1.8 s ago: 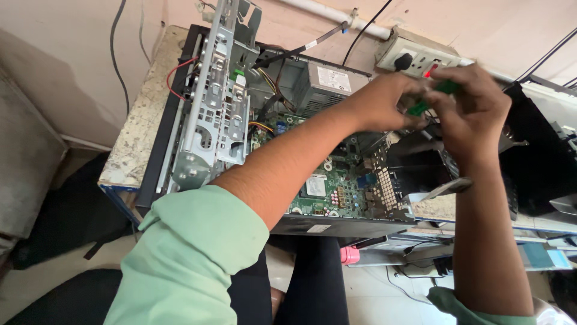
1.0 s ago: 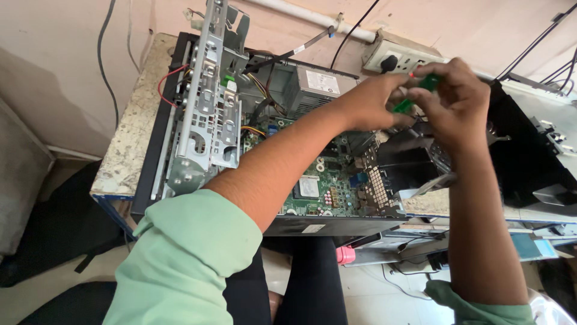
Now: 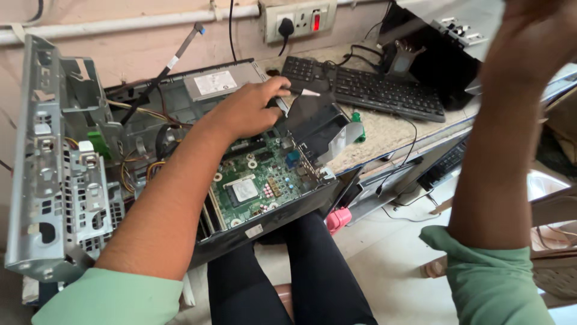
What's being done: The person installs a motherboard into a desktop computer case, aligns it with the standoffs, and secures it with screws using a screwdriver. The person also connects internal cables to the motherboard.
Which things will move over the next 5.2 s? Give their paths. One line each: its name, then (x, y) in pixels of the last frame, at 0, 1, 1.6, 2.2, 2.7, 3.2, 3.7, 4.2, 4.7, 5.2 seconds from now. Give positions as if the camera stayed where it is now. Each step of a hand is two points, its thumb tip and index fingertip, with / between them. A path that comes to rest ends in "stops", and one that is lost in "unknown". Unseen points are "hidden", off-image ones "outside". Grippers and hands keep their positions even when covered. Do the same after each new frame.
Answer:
long green-handled screwdriver: (341, 91) (435, 104) (435, 105) (381, 92) (303, 46) (297, 49) (297, 4) (306, 13) (303, 18) (307, 20)
left hand: (276, 112)/(287, 84) (274, 111)/(287, 83) (276, 111)/(286, 88) (278, 94)/(273, 86) (283, 74)/(270, 66) (263, 70)/(253, 63) (261, 74)/(267, 75) (258, 66)/(265, 77) (263, 75)/(268, 85) (259, 86)/(273, 90)

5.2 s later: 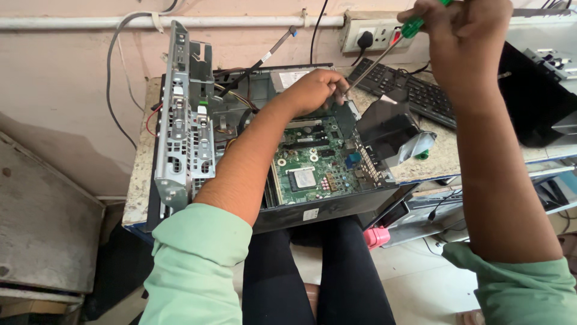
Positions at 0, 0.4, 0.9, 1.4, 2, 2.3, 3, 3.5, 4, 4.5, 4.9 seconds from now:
long green-handled screwdriver: (406, 32) (371, 56) (385, 52) (402, 71) (404, 74) (403, 73) (401, 73) (402, 73) (401, 72) (421, 49) (373, 64)
left hand: (334, 88)/(346, 94) (337, 86)/(347, 87) (322, 118)/(329, 116) (332, 128)/(335, 126) (331, 127)/(328, 122) (328, 123)/(329, 121) (327, 125)/(330, 121) (329, 121)/(331, 120) (326, 123)/(329, 121) (325, 129)/(330, 123) (324, 120)/(332, 117)
right hand: (435, 3)/outside (375, 34)/(376, 22) (404, 29)/(408, 18) (428, 59)/(439, 59) (431, 63)/(442, 63) (430, 63)/(440, 63) (429, 62)/(441, 63) (429, 63)/(441, 62) (430, 61)/(443, 58) (452, 29)/(462, 18) (384, 35)/(385, 22)

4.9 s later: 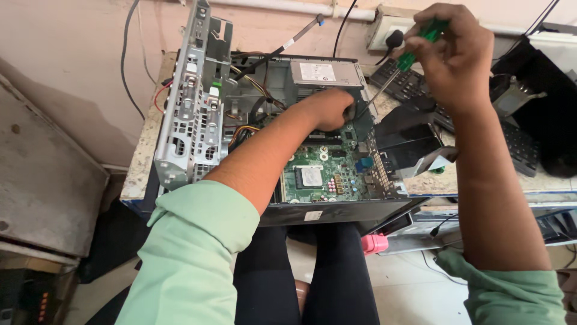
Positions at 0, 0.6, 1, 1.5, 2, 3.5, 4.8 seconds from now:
long green-handled screwdriver: (403, 65) (396, 73) (389, 75) (388, 77) (385, 79) (381, 74) (379, 66)
left hand: (340, 118)/(349, 116) (350, 109)/(379, 89) (344, 111)/(354, 104) (341, 120)/(354, 112) (341, 120)/(352, 113) (383, 92)/(376, 78) (389, 78)/(387, 38)
right hand: (420, 34)/(425, 20) (408, 48)/(412, 33) (401, 56)/(406, 47) (395, 59)/(404, 54) (393, 59)/(396, 51) (396, 42)/(389, 23) (393, 54)/(387, 24)

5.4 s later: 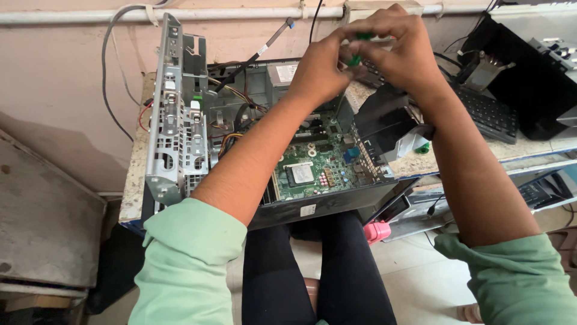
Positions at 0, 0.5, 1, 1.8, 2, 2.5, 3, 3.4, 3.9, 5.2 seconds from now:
long green-handled screwdriver: (352, 62) (357, 65) (403, 76) (475, 93) (486, 48) (331, 92) (348, 70) (340, 83) (335, 84) (279, 57)
left hand: (358, 73)/(355, 36) (334, 108)/(330, 50) (314, 113)/(317, 68) (342, 55)/(350, 45) (416, 44)/outside (277, 135)/(275, 125) (273, 154)/(269, 153) (276, 158)/(275, 153) (282, 160)/(275, 155) (260, 139)/(252, 121)
right hand: (354, 40)/(346, 26) (356, 43)/(356, 22) (507, 47)/(500, 42) (450, 91)/(452, 86) (444, 48)/(454, 36) (292, 125)/(288, 91) outside outside/(373, 14) (385, 1)/(368, 21) (266, 56)/(277, 5)

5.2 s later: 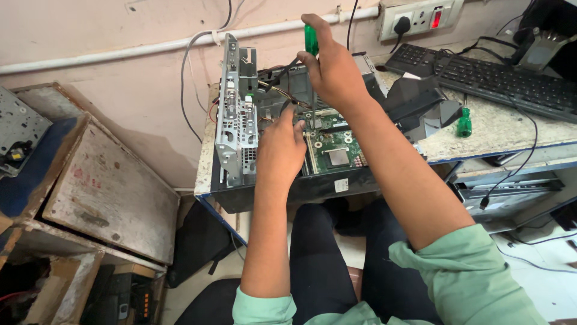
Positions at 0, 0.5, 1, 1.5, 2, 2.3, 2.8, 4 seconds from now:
left hand: (299, 124)/(293, 110) (299, 123)/(294, 111) (298, 124)/(296, 113) (300, 126)/(296, 121) (310, 126)/(309, 121) (306, 134)/(307, 127) (305, 125)/(305, 120) (306, 127)/(305, 119)
right hand: (301, 55)/(308, 14) (301, 59)/(309, 18) (303, 56)/(310, 16) (303, 59)/(311, 21) (306, 59)/(316, 23) (308, 52)/(320, 30) (312, 52)/(323, 30) (311, 53)/(321, 42)

